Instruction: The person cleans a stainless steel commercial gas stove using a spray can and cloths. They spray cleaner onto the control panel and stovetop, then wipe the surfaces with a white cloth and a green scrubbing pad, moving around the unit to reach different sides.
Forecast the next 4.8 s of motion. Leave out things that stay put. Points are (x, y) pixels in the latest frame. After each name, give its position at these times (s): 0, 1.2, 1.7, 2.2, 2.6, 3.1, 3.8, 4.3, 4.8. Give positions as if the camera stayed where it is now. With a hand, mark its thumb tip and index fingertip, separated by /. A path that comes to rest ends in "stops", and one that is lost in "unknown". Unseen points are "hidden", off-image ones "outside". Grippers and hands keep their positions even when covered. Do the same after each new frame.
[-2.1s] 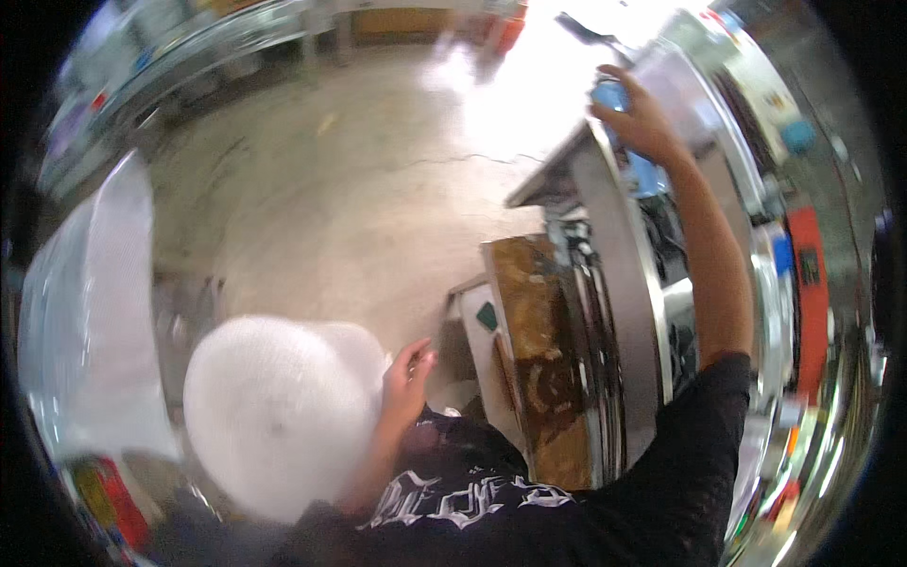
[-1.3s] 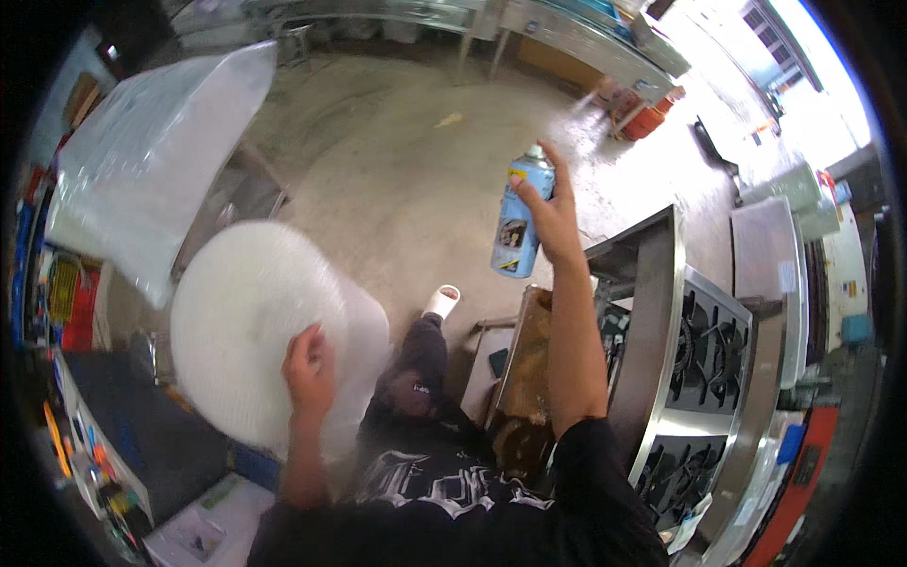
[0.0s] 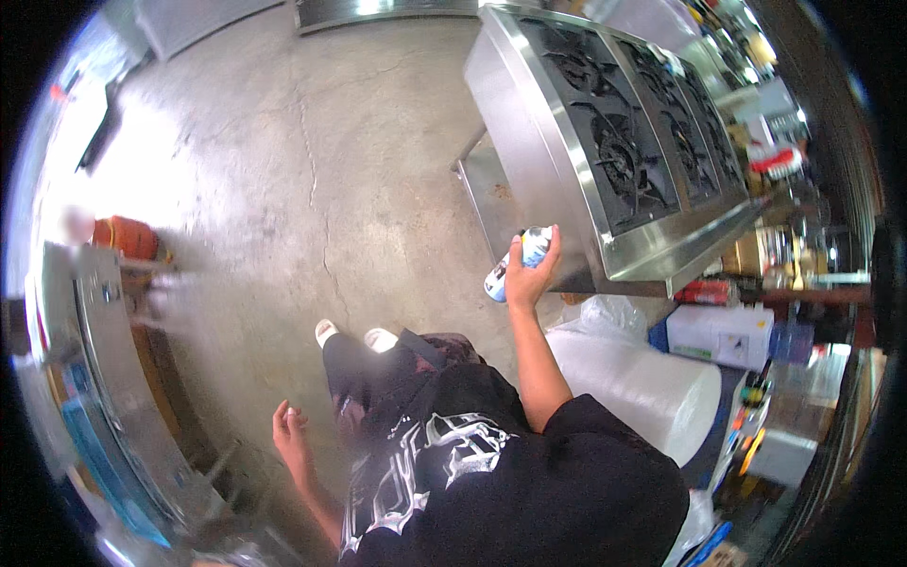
blue aerosol spray can: (517, 264) (512, 268) (528, 313) (592, 357) (622, 339) (613, 247) hidden hidden hidden
white cloth with a blue patch: (670, 61) (670, 61) (670, 61) (670, 61) (670, 61) (670, 61) (670, 61) (656, 55) (734, 103)
left hand: (289, 411)/(286, 402) (198, 238)/(203, 236) (255, 197)/(263, 190) (320, 291)/(319, 289) (450, 331)/(444, 322) (482, 331)/(475, 329) (554, 339)/(543, 339) (545, 350)/(543, 354) (577, 327)/(570, 328)
right hand: (517, 240)/(557, 226) (532, 245)/(570, 257) (543, 291)/(580, 305) (600, 339)/(635, 356) (620, 327)/(649, 337) (605, 252)/(631, 231) (744, 152)/(745, 140) (650, 59)/(653, 56) (753, 98)/(746, 94)

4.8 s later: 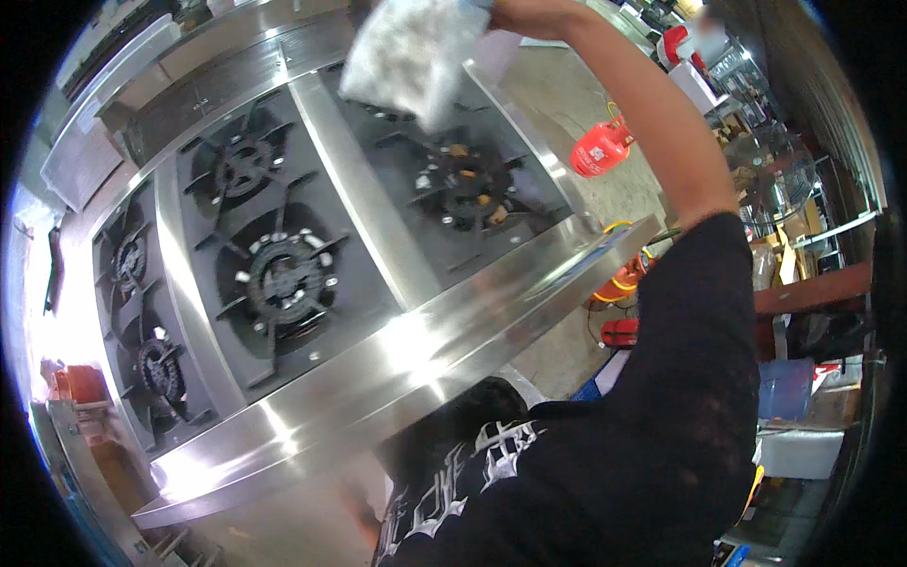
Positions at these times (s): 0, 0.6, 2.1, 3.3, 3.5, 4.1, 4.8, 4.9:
white cloth with a blue patch: (411, 57) (599, 222) (556, 231) (544, 227) (526, 248) (499, 266) (464, 290) (483, 272)
left hand: (339, 477)/(342, 473) (396, 461)/(395, 459) (576, 215)/(565, 215) (573, 249)/(557, 237) (581, 252)/(571, 238) (493, 289)/(493, 269) (454, 326)/(501, 290) (466, 314)/(522, 281)
right hand: (467, 3)/(449, 10) (620, 227)/(626, 228) (691, 184)/(661, 179) (582, 362)/(573, 363) (573, 367)/(564, 367) (552, 396)/(543, 395) (517, 435)/(505, 435) (534, 431)/(525, 430)

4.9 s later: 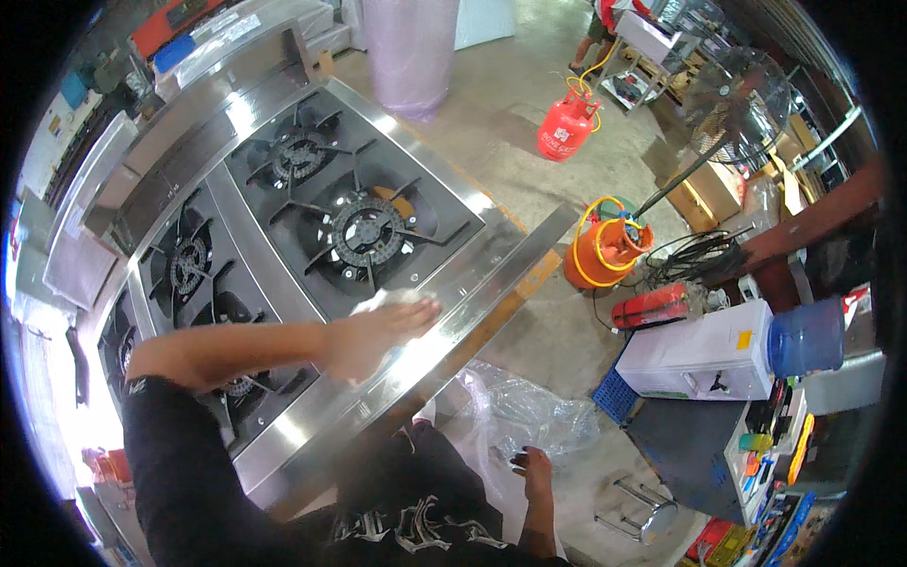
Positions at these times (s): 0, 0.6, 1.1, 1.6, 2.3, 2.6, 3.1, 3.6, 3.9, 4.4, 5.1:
white cloth with a blue patch: (393, 318) (383, 270) (402, 215) (494, 218) (423, 269) (444, 261) (419, 295) (439, 288) (421, 309) (421, 322) (368, 374)
left hand: (387, 362)/(435, 317) (364, 217)/(403, 236) (381, 191)/(402, 208) (510, 247)/(519, 260) (448, 303)/(454, 283) (469, 284)/(477, 281) (421, 341)/(442, 304) (445, 341)/(473, 278) (433, 343)/(462, 304) (439, 341)/(464, 296) (368, 395)/(391, 357)
right hand: (531, 449)/(523, 449) (529, 454)/(522, 454) (535, 458)/(528, 459) (525, 470)/(513, 471) (522, 466)/(513, 464) (529, 460)/(520, 455) (521, 476)/(509, 467) (531, 469)/(523, 466) (503, 484)/(498, 481) (526, 477)/(518, 475) (525, 475)/(513, 476)

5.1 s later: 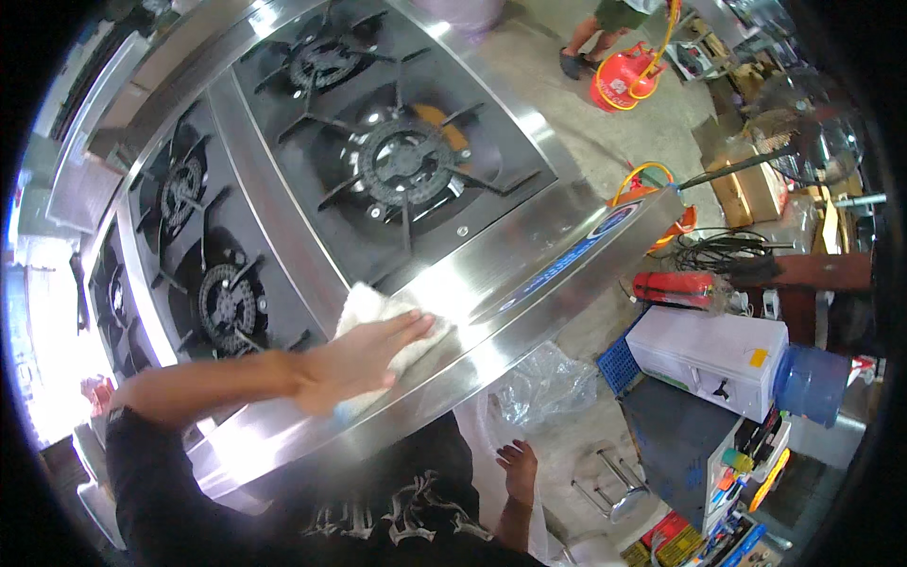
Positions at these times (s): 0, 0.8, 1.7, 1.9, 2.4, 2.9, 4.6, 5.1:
white cloth with a blue patch: (388, 344) (278, 424) (330, 390) (322, 395) (229, 448) (191, 475) (175, 461) (178, 459)
left hand: (387, 371)/(419, 324) (289, 459)/(317, 407) (339, 424)/(375, 365) (334, 439)/(363, 379) (237, 480)/(261, 438) (200, 498)/(211, 466) (189, 472)/(197, 452) (184, 470)/(194, 453)
right hand: (526, 444)/(513, 441) (469, 467)/(462, 465) (478, 438)/(472, 429) (495, 437)/(492, 429) (422, 453)/(420, 447) (422, 458)/(425, 446) (368, 461)/(366, 458) (365, 469)/(363, 466)

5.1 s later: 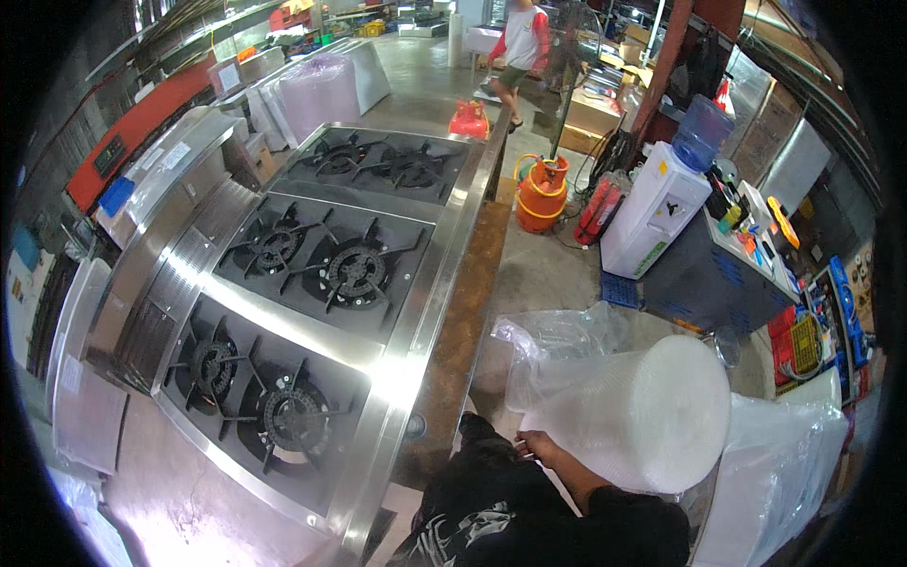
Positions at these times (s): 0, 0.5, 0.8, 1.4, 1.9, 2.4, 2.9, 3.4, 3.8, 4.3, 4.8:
white cloth with a blue patch: (332, 520) (337, 508) (352, 476) (388, 399) (334, 532) (353, 352) (339, 381) (284, 383) (334, 310) (350, 429) (432, 238)
left hand: (345, 524)/(349, 513) (330, 478)/(356, 484) (343, 563)/(333, 537) (380, 369)/(381, 394) (322, 492)/(330, 504) (351, 303)/(350, 326) (340, 352)/(333, 367) (294, 329)/(280, 332) (343, 277)/(335, 290) (351, 394)/(337, 404) (437, 223)/(428, 250)
right hand: (517, 430)/(514, 439) (494, 403)/(493, 410) (506, 424)/(505, 427) (506, 366)/(501, 370) (516, 421)/(520, 424) (494, 388)/(498, 393) (496, 424)/(499, 424) (487, 412)/(488, 417) (475, 421)/(476, 423) (485, 415)/(487, 416) (506, 393)/(505, 401)

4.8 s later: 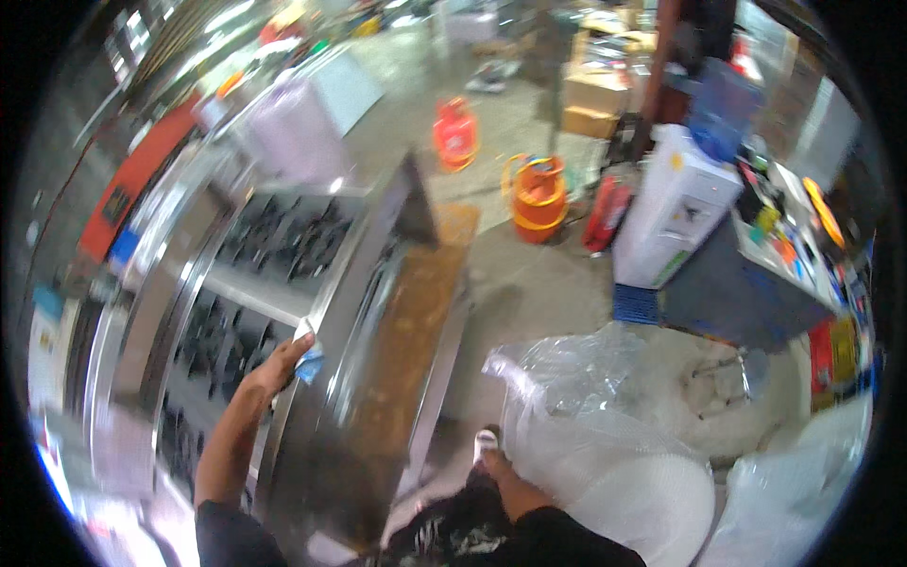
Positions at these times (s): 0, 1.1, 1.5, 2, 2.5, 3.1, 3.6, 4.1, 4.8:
white cloth with a blue patch: (308, 354) (353, 278) (387, 209) (406, 183) (400, 185) (381, 213) (291, 476) outside outside
left hand: (305, 342)/(311, 363) (361, 249)/(364, 277) (390, 194)/(383, 216) (413, 167)/(425, 195) (390, 170)/(392, 200) (374, 221)/(369, 249) (279, 466)/(277, 476) (256, 566)/(255, 566) outside
right hand: (478, 449)/(478, 457) (538, 333)/(536, 338) (518, 293)/(519, 301) (562, 264)/(564, 271) (527, 250)/(529, 257) (503, 256)/(509, 260) (475, 297)/(481, 302) (439, 324)/(445, 329) (451, 416)/(457, 419)

